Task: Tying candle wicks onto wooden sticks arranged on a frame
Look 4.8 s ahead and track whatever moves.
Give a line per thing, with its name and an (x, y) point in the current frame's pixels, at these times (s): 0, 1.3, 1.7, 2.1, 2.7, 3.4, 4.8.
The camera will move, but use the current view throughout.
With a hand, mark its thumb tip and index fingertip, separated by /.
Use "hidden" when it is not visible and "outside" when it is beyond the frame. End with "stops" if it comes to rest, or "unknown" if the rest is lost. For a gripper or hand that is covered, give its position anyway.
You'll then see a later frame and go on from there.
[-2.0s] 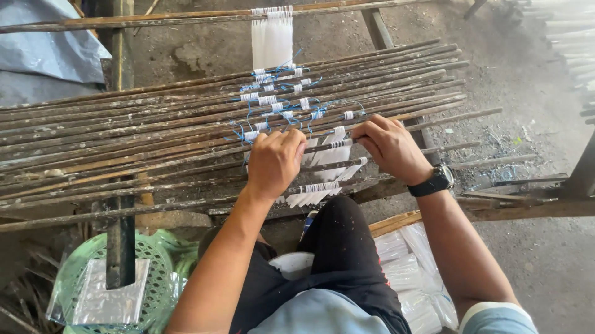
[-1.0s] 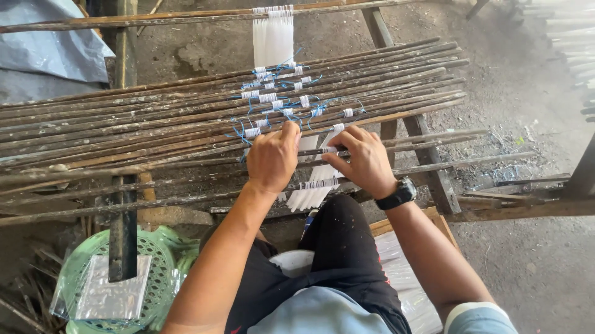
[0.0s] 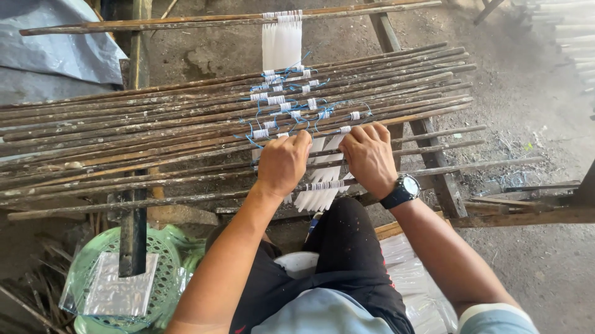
left hand: (310, 145)/(304, 147) (336, 135)/(335, 134) (345, 147)/(332, 146) (341, 147)/(329, 144) (340, 145)/(331, 142) (341, 153)/(334, 149) (339, 149)/(332, 148)

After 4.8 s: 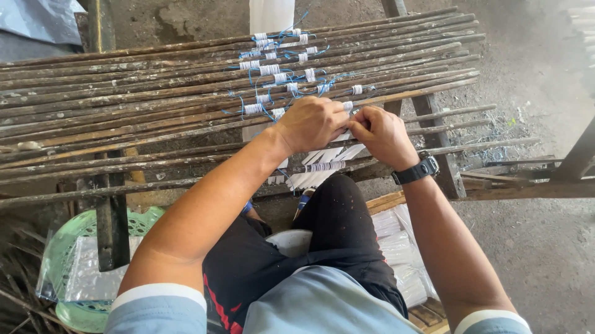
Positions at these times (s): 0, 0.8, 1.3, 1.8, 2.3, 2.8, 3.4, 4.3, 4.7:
wax-spotted dark wooden stick: (251, 151) (253, 147) (260, 146) (255, 142) (254, 142) (252, 144) (262, 149) (298, 166) (298, 166)
piece of blue string: hidden hidden hidden hidden hidden hidden (332, 101) (437, 124) (410, 119)
left hand: (344, 128)/(337, 127) (345, 131)/(336, 128) (344, 135)/(338, 129) (344, 128)/(336, 126) (343, 126)/(334, 126) (346, 128)/(336, 128) (305, 116)/(298, 121) (440, 124)/(438, 122) (415, 115)/(410, 116)
right hand: (349, 125)/(356, 128) (357, 140)/(352, 134) (361, 150)/(351, 135) (363, 133)/(359, 126) (358, 136)/(358, 121) (356, 129)/(362, 128) (387, 118)/(389, 118) (446, 121)/(447, 122) (402, 127)/(392, 120)

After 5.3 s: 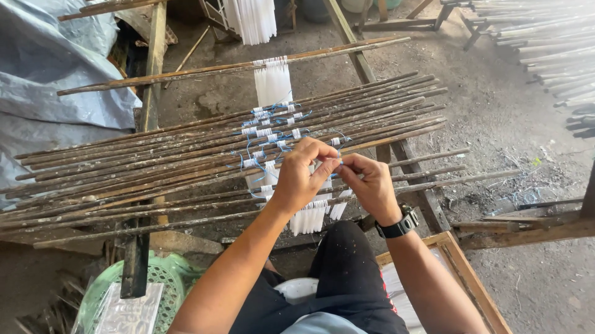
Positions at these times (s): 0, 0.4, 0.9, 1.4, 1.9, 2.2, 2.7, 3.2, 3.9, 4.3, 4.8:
piece of blue string: (340, 161) (341, 161) (340, 154) (346, 161) (345, 164) (340, 183) (331, 212) (343, 205) (351, 202) (352, 204) (347, 195)
left hand: (338, 160)/(337, 157) (339, 156)/(335, 162) (340, 158)/(333, 141) (351, 169)/(346, 169) (352, 167)/(344, 159) (354, 171)/(352, 171) (336, 238)/(337, 237) (338, 204)/(335, 207) (348, 200)/(344, 201) (349, 201)/(350, 204) (343, 191)/(342, 200)
right hand: (337, 168)/(336, 171) (338, 164)/(334, 166) (341, 158)/(341, 160) (342, 158)/(340, 158) (349, 154)/(347, 153) (353, 165)/(361, 170) (342, 223)/(333, 230) (345, 213)/(345, 219) (352, 210)/(351, 217) (357, 204)/(355, 212) (347, 199)/(351, 196)

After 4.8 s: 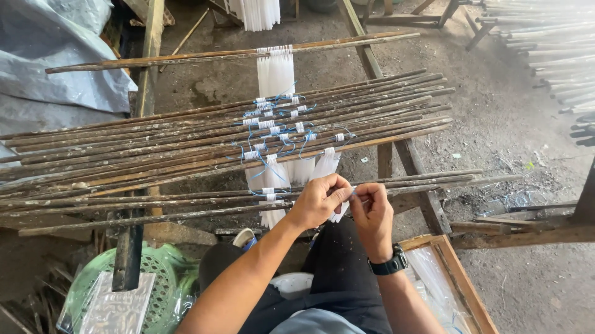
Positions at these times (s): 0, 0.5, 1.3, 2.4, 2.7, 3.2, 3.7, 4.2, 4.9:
wax-spotted dark wooden stick: (242, 194) (242, 194) (242, 194) (248, 183) (248, 179) (248, 179) (248, 179) (248, 179) hidden
long wooden stick with white candles: (270, 207) (270, 207) (270, 207) (270, 207) (270, 207) (270, 207) (270, 207) (290, 207) (284, 209)
piece of blue string: (354, 192) (353, 193) (363, 203) hidden hidden hidden hidden hidden hidden
left hand: (352, 189)/(349, 198) (349, 190)/(349, 197) (355, 207)/(358, 200) (262, 272)/(236, 293) (263, 320)/(261, 325) (224, 307)/(251, 266) (286, 230)/(281, 213) (307, 228)/(296, 214) (283, 218)/(278, 204)
right hand: (353, 196)/(358, 193) (356, 194)/(355, 194) (377, 202)/(373, 208) (356, 167)/(358, 163) (356, 204)/(351, 201) (316, 133)/(304, 133) (373, 167)/(373, 163) (321, 230)/(323, 215) (351, 203)/(345, 191)

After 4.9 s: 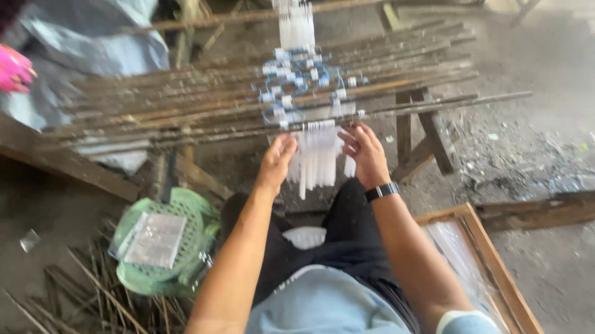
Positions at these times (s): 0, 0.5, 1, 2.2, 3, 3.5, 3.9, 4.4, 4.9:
long wooden stick with white candles: (293, 127) (294, 130) (301, 148) (277, 126) (273, 133) stops
bunch of thin white candles: (317, 158) (320, 151) (315, 178) (315, 162) (315, 171) (314, 165) (314, 166) (318, 168) (319, 173)
left hand: (294, 142)/(291, 136) (310, 145)/(298, 134) (316, 158)/(308, 152) (320, 149)/(311, 158) stops
right hand: (358, 132)/(354, 123) (335, 136)/(338, 128) (338, 149)/(336, 141) (329, 150)/(331, 148) (325, 160)/(324, 153) (328, 152)/(329, 149) (321, 157)/(324, 151) (320, 153)/(322, 149) (327, 161)/(322, 152)

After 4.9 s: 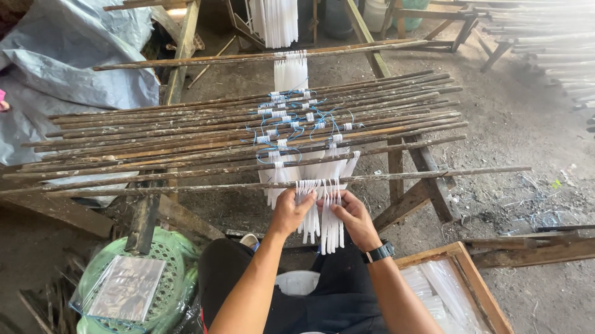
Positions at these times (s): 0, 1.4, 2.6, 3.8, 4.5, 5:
bunch of thin white candles: (320, 217) (315, 219) (309, 218) stops
left hand: (319, 196)/(309, 201) (327, 197)/(323, 198) (322, 196)/(319, 198) (323, 195)/(318, 199) (311, 197)/(305, 198) (314, 199)/(307, 199)
right hand: (330, 206)/(325, 196) (324, 208)/(330, 202) (348, 205)/(336, 198) (369, 191)/(367, 186) (320, 195)/(320, 191) (325, 196)/(325, 195)

